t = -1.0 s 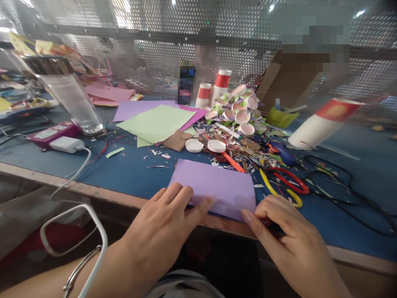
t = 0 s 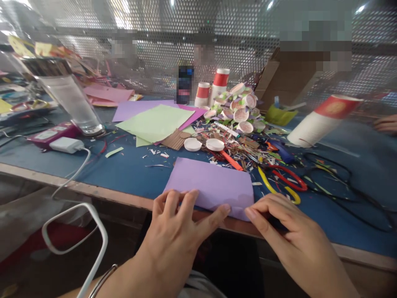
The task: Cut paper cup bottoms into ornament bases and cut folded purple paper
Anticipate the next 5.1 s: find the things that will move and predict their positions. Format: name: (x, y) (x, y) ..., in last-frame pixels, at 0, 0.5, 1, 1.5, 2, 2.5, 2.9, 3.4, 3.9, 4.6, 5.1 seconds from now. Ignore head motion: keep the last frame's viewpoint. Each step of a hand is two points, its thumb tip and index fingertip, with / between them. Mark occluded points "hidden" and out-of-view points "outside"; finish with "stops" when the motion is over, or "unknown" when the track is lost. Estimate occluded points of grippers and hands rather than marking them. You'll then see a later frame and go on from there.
folded purple paper: (210, 187) (210, 188) (210, 188) (210, 188) (211, 189) (210, 187) (210, 186) (210, 187) (212, 188) (217, 185) (186, 166)
left hand: (189, 222)/(228, 206) (194, 225)/(228, 207) (195, 224)/(228, 208) (175, 225)/(210, 203) (146, 224)/(173, 195) (209, 247)/(230, 218) (217, 244)/(234, 214) (198, 232)/(231, 214) (161, 221)/(181, 197) (166, 216)/(176, 204) (207, 179)/(211, 202)
right hand: (248, 209)/(253, 221) (247, 211)/(251, 226) (246, 213)/(257, 225) (247, 215)/(258, 227) (247, 215)/(257, 226) (248, 213)/(256, 220) (242, 231)/(236, 216) (255, 239)/(250, 222) (257, 231)/(251, 221) (270, 220)/(268, 217) (257, 218)/(243, 212)

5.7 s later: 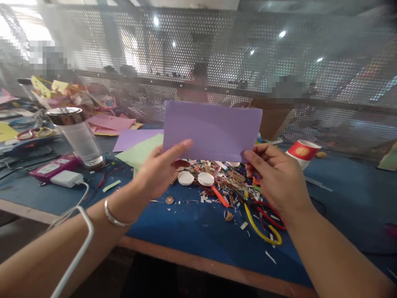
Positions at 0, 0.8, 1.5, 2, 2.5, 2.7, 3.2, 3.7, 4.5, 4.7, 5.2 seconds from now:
folded purple paper: (211, 132) (177, 131) (152, 127) (151, 127) (153, 130) (156, 130) (170, 139) (186, 148) (185, 154) (186, 159) (182, 161)
scissors with yellow and red handles: (262, 218) (262, 218) (262, 218) (262, 218) (254, 200) (251, 192) (218, 168) (215, 174) (215, 180) (215, 181) (210, 180)
left hand: (191, 141)/(195, 143) (185, 149)/(177, 156) (171, 143)/(166, 147) (171, 142)/(166, 145) (172, 144)/(169, 146) (176, 146)/(172, 149) (188, 155)/(187, 160) (203, 170)/(203, 168) (189, 161)/(164, 140) (194, 159)/(184, 152) (190, 161)/(186, 159)
right hand: (243, 152)/(245, 155) (220, 180)/(223, 187) (233, 184)/(233, 192) (255, 214)/(256, 218) unknown

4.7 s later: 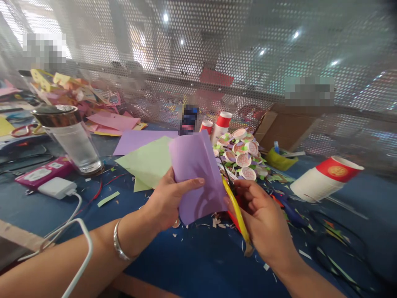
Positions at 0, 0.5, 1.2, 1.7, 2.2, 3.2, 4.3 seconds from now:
folded purple paper: (198, 175) (193, 177) (170, 162) (165, 160) (172, 163) (181, 164) (182, 163)
scissors with yellow and red handles: (235, 208) (227, 204) (233, 217) (229, 221) (231, 222) (238, 231) (243, 232)
left hand: (210, 179)/(195, 165) (204, 180)/(197, 174) (188, 163)/(182, 159) (182, 158)/(178, 154) (189, 169)/(186, 163) (194, 170)/(192, 165) (200, 173)/(197, 168)
right hand: (221, 201)/(227, 186) (220, 204)/(223, 188) (218, 210)/(215, 199) (219, 214)/(213, 216) (223, 213)/(215, 216) (246, 216)/(213, 222) (227, 219)/(218, 233)

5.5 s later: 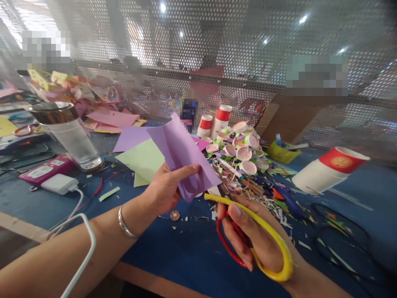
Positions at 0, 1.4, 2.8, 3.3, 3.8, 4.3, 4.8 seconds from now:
scissors with yellow and red handles: (243, 222) (229, 217) (239, 223) (240, 223) (232, 214) (226, 215) (224, 216)
left hand: (204, 165)/(201, 163) (204, 168)/(198, 164) (212, 173)/(211, 170) (213, 174)/(211, 169) (211, 173)/(204, 166) (204, 167)/(201, 166) (204, 166)/(200, 166)
right hand: (227, 203)/(219, 221) (208, 208)/(217, 222) (225, 205)/(216, 222) (222, 207)/(217, 226) (214, 201)/(217, 220) (205, 206)/(218, 222) (204, 209)/(213, 220)

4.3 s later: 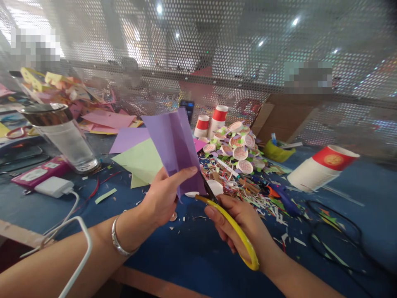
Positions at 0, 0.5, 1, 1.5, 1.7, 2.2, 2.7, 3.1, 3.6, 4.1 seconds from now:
scissors with yellow and red handles: (223, 214) (221, 215) (225, 216) (230, 219) (230, 220) (229, 217) (228, 215) (225, 209) stops
left hand: (200, 167)/(197, 166) (200, 166)/(196, 166) (198, 168)/(199, 169) (204, 173)/(204, 174) (204, 174)/(203, 174) (203, 168)/(203, 172) (190, 162)/(185, 161) (189, 161)/(181, 159) stops
right hand: (202, 206)/(215, 222) (201, 209)/(210, 220) (211, 204)/(209, 218) (215, 206)/(210, 221) (216, 206)/(209, 223) (214, 207)/(210, 221) (207, 208)/(214, 214) (220, 202)/(223, 201) (228, 202)/(223, 196) (223, 204)/(221, 196)

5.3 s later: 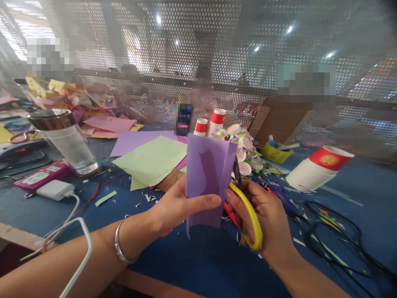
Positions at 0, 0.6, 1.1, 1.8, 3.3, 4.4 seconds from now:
folded purple paper: (208, 182) (204, 184) (178, 172) (165, 164) hidden (179, 172)
scissors with yellow and red handles: (243, 204) (233, 213) (230, 212) (223, 230) stops
left hand: (223, 199)/(221, 186) (226, 193)/(218, 179) (179, 165)/(180, 164) (159, 141)/(166, 151) unknown
right hand: (223, 196)/(228, 196) (219, 204)/(216, 199) (211, 202)/(219, 211) (211, 215)/(203, 234) (205, 214)/(207, 227) (201, 216)/(212, 210)

